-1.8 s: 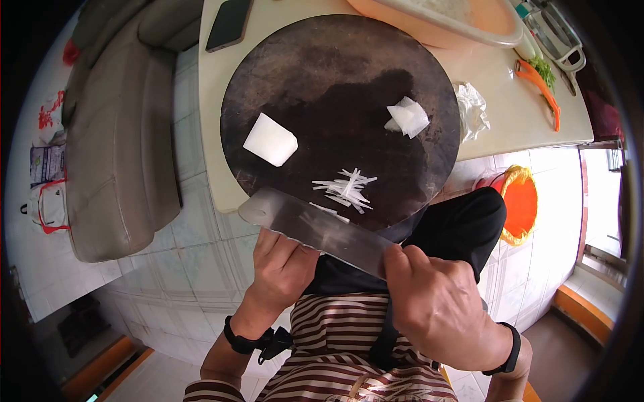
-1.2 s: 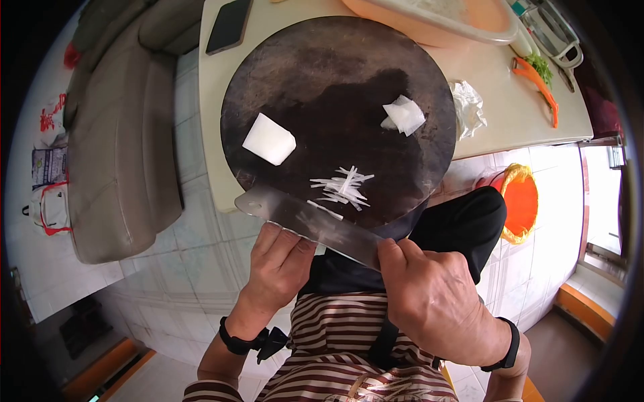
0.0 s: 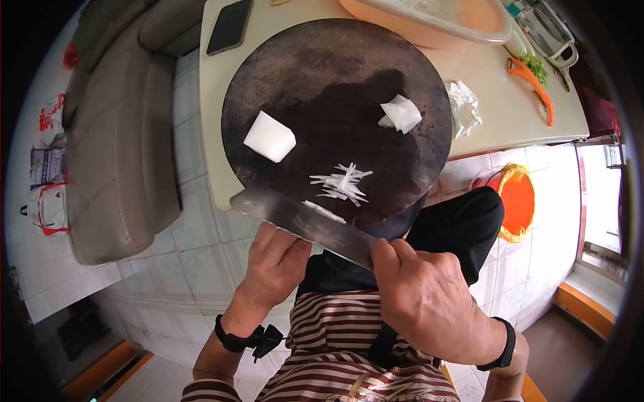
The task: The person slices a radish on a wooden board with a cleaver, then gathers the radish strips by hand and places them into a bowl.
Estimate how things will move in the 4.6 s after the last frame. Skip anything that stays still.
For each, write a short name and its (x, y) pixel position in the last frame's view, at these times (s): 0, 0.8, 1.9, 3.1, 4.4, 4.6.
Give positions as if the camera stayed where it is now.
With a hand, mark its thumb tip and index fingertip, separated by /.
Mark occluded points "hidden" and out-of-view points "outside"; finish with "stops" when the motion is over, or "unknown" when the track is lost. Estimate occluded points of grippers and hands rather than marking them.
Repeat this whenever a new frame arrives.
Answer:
steel cleaver: (306, 223) (308, 224) (303, 211) (291, 207) (373, 145) (356, 162)
left hand: (305, 239)/(309, 234) (303, 240)/(309, 235) (304, 240)/(314, 230) (304, 241)/(315, 230) (295, 189)/(304, 155) (279, 172)/(317, 143)
right hand: (395, 279)/(388, 258) (391, 281)/(391, 266) (392, 274)/(385, 260) (378, 259)/(379, 250) (409, 225)/(415, 245) (394, 225)/(399, 250)

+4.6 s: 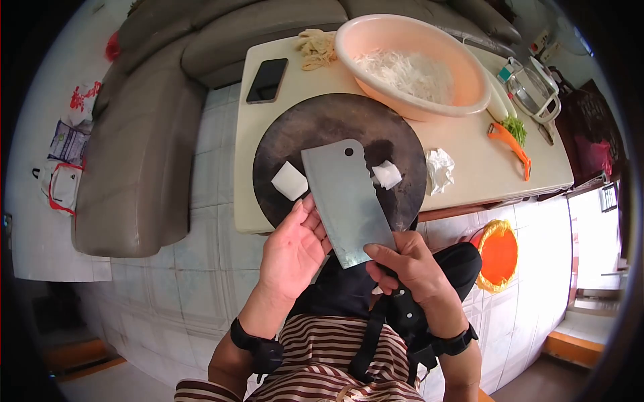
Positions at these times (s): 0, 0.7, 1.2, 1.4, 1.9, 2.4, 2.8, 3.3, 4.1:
steel cleaver: (348, 203) (397, 222) (363, 249) (362, 252) (376, 247) (364, 262) (365, 260) (360, 260) (349, 271)
pile of white radish strips: (336, 222) (336, 222) (329, 224) (334, 226) (351, 218) (335, 240) (335, 232) (328, 237) (313, 253)
small bunch of radish strips: hidden (294, 249) (316, 237) (324, 237) (302, 226) (311, 236) (300, 229) (303, 266) (303, 267)
left hand: (297, 203)/(324, 188) (281, 240)/(290, 222) (307, 230)/(310, 213) (311, 231)/(313, 211) (288, 218)/(292, 200) (301, 227)/(303, 209) (280, 222)/(288, 204) (290, 254)/(294, 244) (290, 249)/(295, 234)
right hand: (369, 247)/(372, 266) (412, 265)/(411, 278) (381, 289)/(382, 307) (378, 290)/(379, 308) (390, 284)/(389, 300) (384, 301)/(386, 320) (383, 297)/(385, 311) (382, 298)/(386, 314) (375, 314)/(385, 332)

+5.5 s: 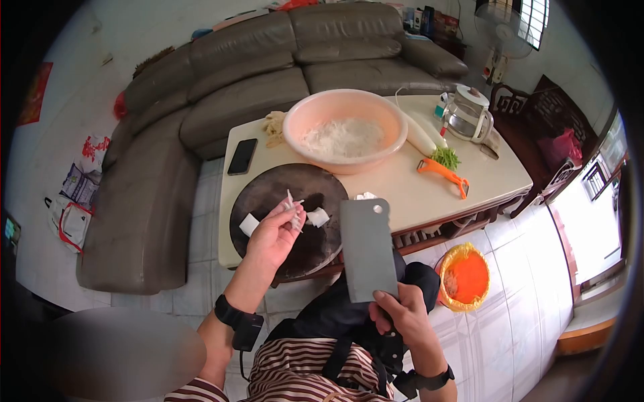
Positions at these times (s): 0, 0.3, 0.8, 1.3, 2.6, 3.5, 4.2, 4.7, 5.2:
steel cleaver: (369, 249) (419, 251) (440, 258) (430, 257) (400, 249) (379, 256) (309, 258) (287, 275) (286, 276)
pile of white radish strips: (294, 211) (282, 176) (327, 137) hidden hidden hidden hidden hidden hidden
thin radish slice cut into strips: (318, 217) (318, 217) (318, 217) (318, 217) (318, 217) (315, 215) (279, 266) stops
left hand: (290, 208)/(292, 198) (284, 174)/(283, 163) (324, 130)/(321, 124) (334, 140)/(329, 141) (303, 198)/(306, 210) (310, 220)/(312, 212) (267, 277)/(275, 265) (268, 287)/(272, 277) (267, 287)/(271, 279)
right hand: (376, 293)/(373, 310) (419, 290)/(412, 299) (434, 290)/(431, 302) (426, 285)/(422, 300) (399, 283)/(396, 296) (376, 295)/(372, 307) (332, 287)/(330, 277) (332, 296)/(321, 275) (330, 298)/(322, 276)

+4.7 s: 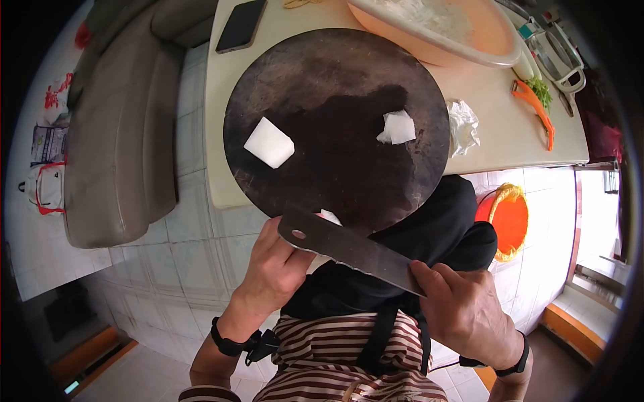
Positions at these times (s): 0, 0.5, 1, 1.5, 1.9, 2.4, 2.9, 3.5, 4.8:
steel cleaver: (350, 249) (347, 245) (321, 231) (339, 241) (349, 247) (329, 231) (346, 247) (332, 229) (314, 228)
right hand: (432, 297)/(421, 261) (425, 295)/(417, 259) (404, 285)/(399, 257) (417, 294)/(413, 264) (424, 301)/(418, 265) (407, 285)/(405, 263) (420, 299)/(418, 273) (405, 284)/(408, 272) (394, 279)/(390, 266)

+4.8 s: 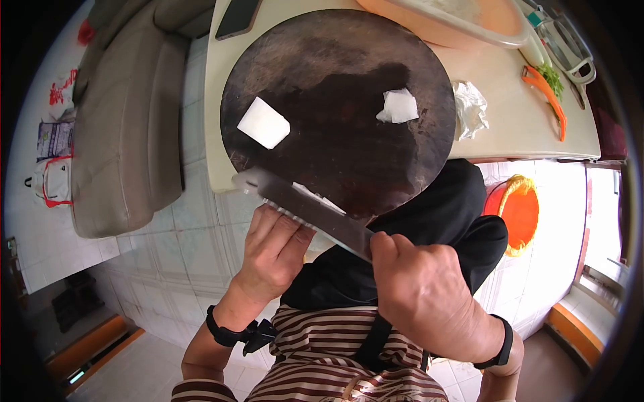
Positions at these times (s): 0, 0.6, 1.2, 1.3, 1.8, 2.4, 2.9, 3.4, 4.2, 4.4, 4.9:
steel cleaver: (307, 211) (302, 214) (309, 218) (298, 214) (309, 206) (315, 225) (301, 221) (306, 224) (367, 169) (372, 178) (369, 190)
left hand: (304, 236)/(308, 225) (304, 236)/(308, 227) (305, 235)/(309, 224) (305, 235)/(309, 222) (298, 232)/(306, 212) (293, 237)/(302, 225) (293, 242)/(300, 228) (293, 238)/(301, 229) (304, 217)/(310, 198) (303, 195)/(303, 186) (314, 193)/(316, 177)
right hand: (392, 268)/(388, 254) (386, 270)/(385, 262) (388, 278)/(390, 268) (385, 271)/(386, 263) (399, 270)/(398, 260) (403, 276)/(394, 261) (384, 276)/(378, 243) (394, 278)/(391, 258) (404, 254)/(412, 270) (402, 246)/(404, 275) (397, 255)/(391, 272)

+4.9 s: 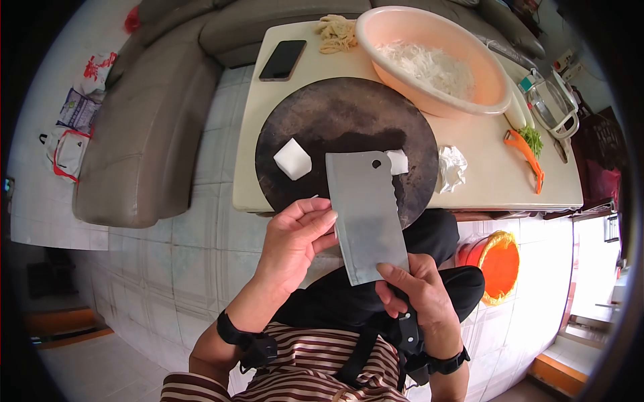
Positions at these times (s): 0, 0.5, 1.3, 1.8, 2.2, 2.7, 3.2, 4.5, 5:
steel cleaver: (366, 216) (394, 238) (396, 259) (362, 261) (354, 257) (334, 259) (329, 262) hidden hidden
thin radish slice cut into strips: (327, 225) (323, 232) (307, 226) (324, 217) (292, 227) (293, 217) (285, 229) hidden hidden
left hand: (327, 214)/(329, 203) (317, 222)/(325, 209) (310, 235)/(309, 214) (323, 228)/(322, 206) (292, 235)/(288, 216) (288, 227)/(285, 208) (276, 228)/(275, 215) unknown
right hand: (383, 265)/(377, 280) (404, 285)/(400, 304) (404, 304)/(401, 325) (374, 307)/(374, 330) (367, 302)/(368, 324) (350, 303)/(352, 322) (348, 305)/(354, 326) unknown

